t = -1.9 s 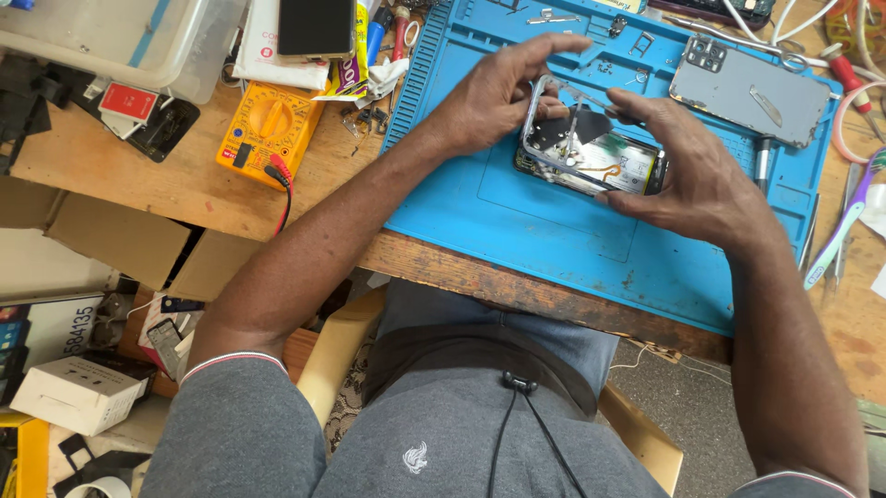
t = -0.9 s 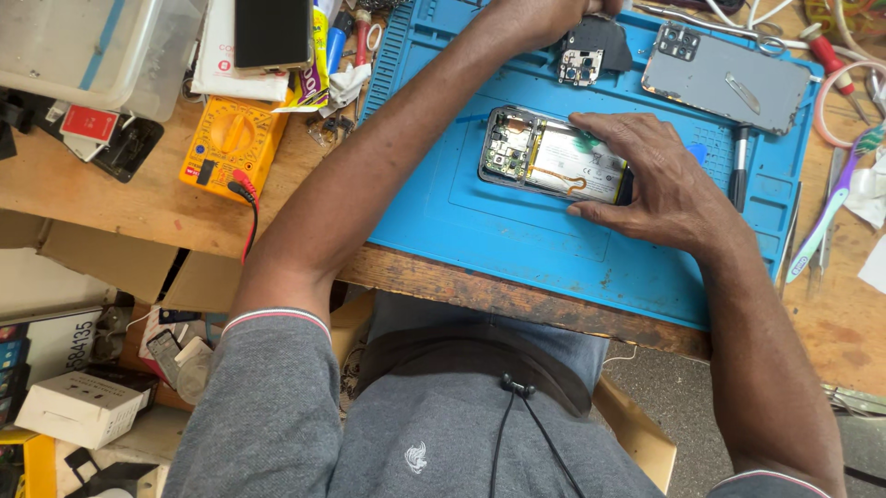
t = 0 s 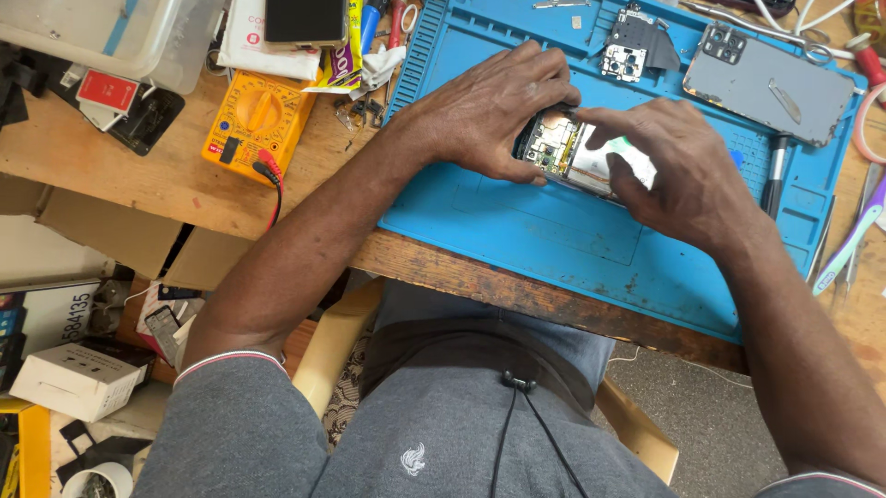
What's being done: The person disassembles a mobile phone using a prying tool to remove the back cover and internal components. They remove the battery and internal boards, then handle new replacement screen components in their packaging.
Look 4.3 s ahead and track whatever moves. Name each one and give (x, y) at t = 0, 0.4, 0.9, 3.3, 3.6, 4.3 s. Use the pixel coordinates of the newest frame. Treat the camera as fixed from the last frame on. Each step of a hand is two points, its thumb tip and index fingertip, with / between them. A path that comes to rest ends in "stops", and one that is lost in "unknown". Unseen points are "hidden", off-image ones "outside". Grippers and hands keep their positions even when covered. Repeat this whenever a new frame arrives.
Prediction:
hollow grey phone frame: (588, 155) (568, 152) (564, 151) hidden hidden (587, 35)
opened phone chassis: (588, 155) (566, 152) (565, 151) (585, 168) (585, 168) (589, 160)
right hand: (609, 161)/(582, 116) (578, 166)/(532, 134) (570, 173)/(529, 153) (571, 137)/(535, 121) (578, 127)/(543, 112) (623, 169)/(628, 114)

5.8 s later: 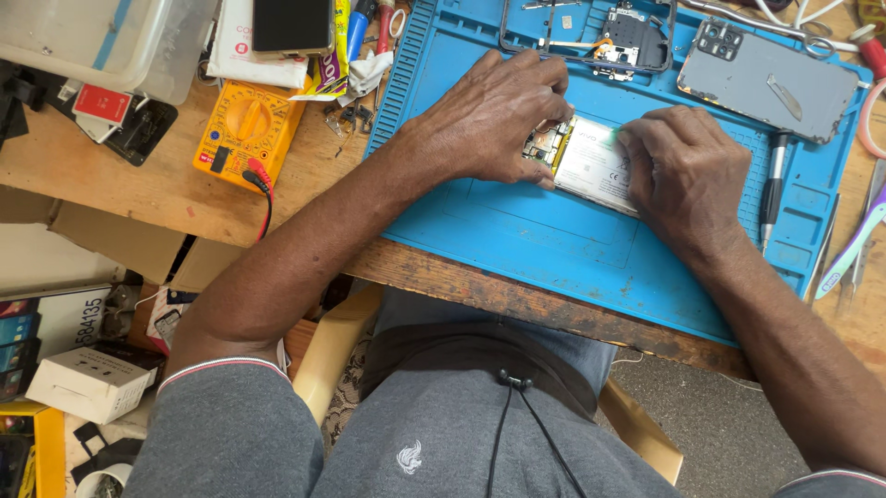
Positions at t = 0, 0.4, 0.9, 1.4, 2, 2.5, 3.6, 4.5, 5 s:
opened phone chassis: (595, 163) (593, 159) (598, 156) (594, 157) (616, 73) (629, 124) stops
white phone battery: (604, 165) (760, 139) (710, 282) stops
left hand: (542, 196)/(554, 124) (536, 195)/(547, 129) (523, 196)/(568, 103) (522, 199)/(574, 93) outside/(660, 8) (602, 46)/(669, 71) (606, 50)/(676, 96) (606, 50)/(670, 81) (607, 49)/(671, 74)
right hand: (647, 129)/(646, 134) (838, 117)/(818, 137) (727, 222)/(739, 199) (620, 223)/(639, 123) (638, 101)/(630, 81) (648, 90)/(667, 56) (641, 91)/(652, 75) (651, 93)/(672, 54) (654, 86)/(651, 54)

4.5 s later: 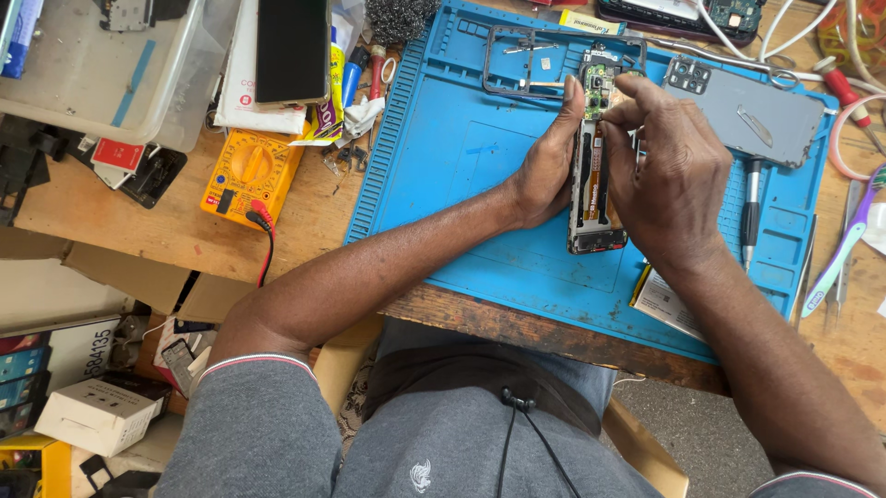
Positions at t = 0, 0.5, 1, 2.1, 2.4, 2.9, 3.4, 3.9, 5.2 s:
opened phone chassis: (601, 156) (599, 155) (608, 147) (623, 142) (623, 142) (625, 141) (626, 140) (611, 143) (573, 82)
left hand: (570, 87)/(636, 110) (571, 85)/(636, 104) (569, 91)/(637, 96) (595, 137)/(626, 92) (597, 139)/(628, 98) (602, 141)/(635, 117) (602, 150)/(615, 73) (555, 88)/(639, 118) (491, 56)/(586, 47)
right hand: (612, 124)/(622, 91) (614, 118)/(606, 91) (615, 117)/(630, 89) (635, 127)/(660, 98) (629, 129)/(660, 97) (628, 128)/(658, 103) (635, 135)/(650, 118) (640, 136)/(640, 125) (570, 184)/(639, 84)

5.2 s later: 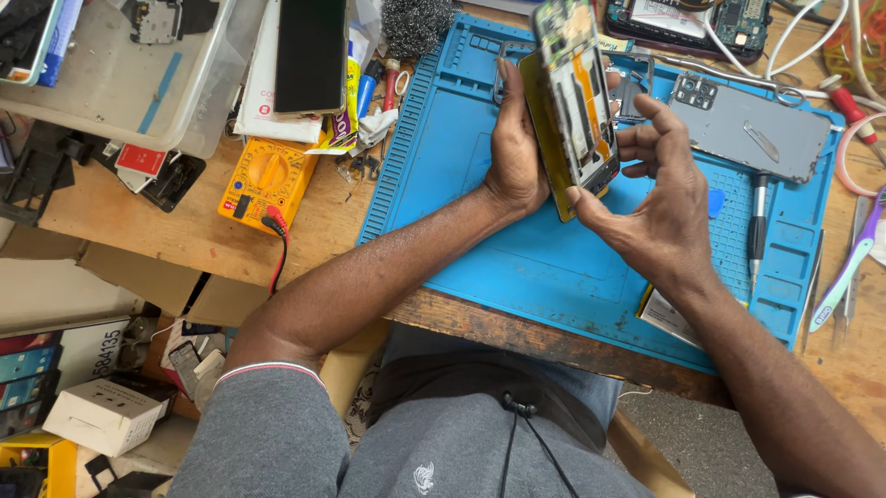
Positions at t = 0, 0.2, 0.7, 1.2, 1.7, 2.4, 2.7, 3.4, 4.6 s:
opened phone chassis: (579, 97) (631, 72) (672, 148) (599, 221) stops
yellow-backed phone screen: (548, 138) (568, 129) (506, 58) (533, 73) (615, 95) (676, 82) (637, 125) (539, 415) hidden
left hand: (499, 70)/(592, 62) (503, 62)/(598, 70) outside (445, 2)/outside (611, 93)/(618, 59) (618, 105)/(654, 46) (621, 118)/(634, 130) (534, 431)/(538, 385) outside
right hand: (575, 195)/(643, 99) (602, 179)/(684, 99) (722, 231)/(721, 109) (634, 211)/(639, 141) (628, 168)/(624, 147) (661, 150)/(683, 121) (783, 151)/(798, 108) (543, 458)/(539, 424) (539, 466)/(525, 413)

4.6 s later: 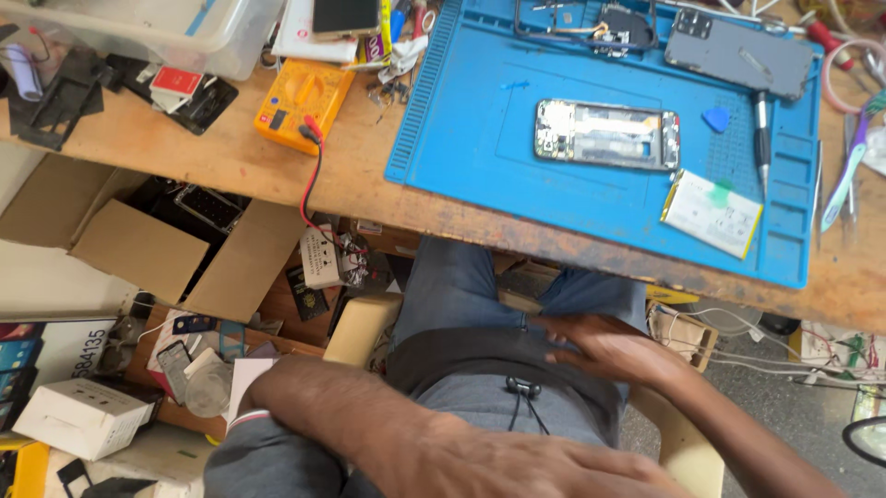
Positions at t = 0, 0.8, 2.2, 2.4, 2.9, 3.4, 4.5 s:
white and red packaging sleeve: hidden hidden outside outside outside outside (620, 120)
purple-backed replacement screen: hidden hidden hidden hidden (666, 13) outside outside
left hand: outside (529, 27)/outside outside outside outside outside (655, 80)/(663, 66)
right hand: (553, 358)/(534, 318) outside outside outside outside (647, 19)/outside outside

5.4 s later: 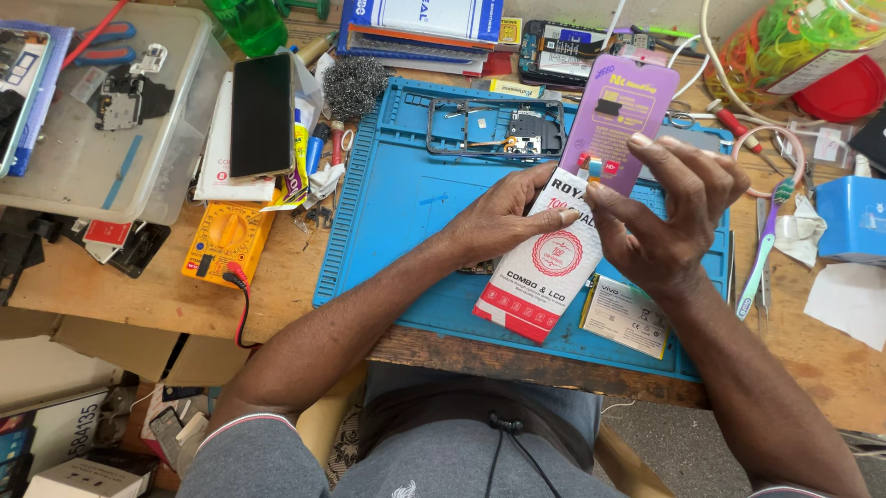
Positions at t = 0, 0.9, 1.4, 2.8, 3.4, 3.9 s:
purple-backed replacement screen: (619, 127) (627, 133) (650, 121) (636, 140) (605, 146) (582, 156)
left hand: (576, 215)/(586, 189) (577, 221)/(590, 188) (553, 180)/(611, 193) (546, 172)/(616, 201) (545, 164)/(612, 189) (534, 158)/(558, 169)
right hand: (590, 198)/(591, 198) (666, 130)/(748, 69) (657, 138)/(706, 73) (653, 130)/(687, 71) (625, 152)/(629, 115) (609, 157)/(601, 131)

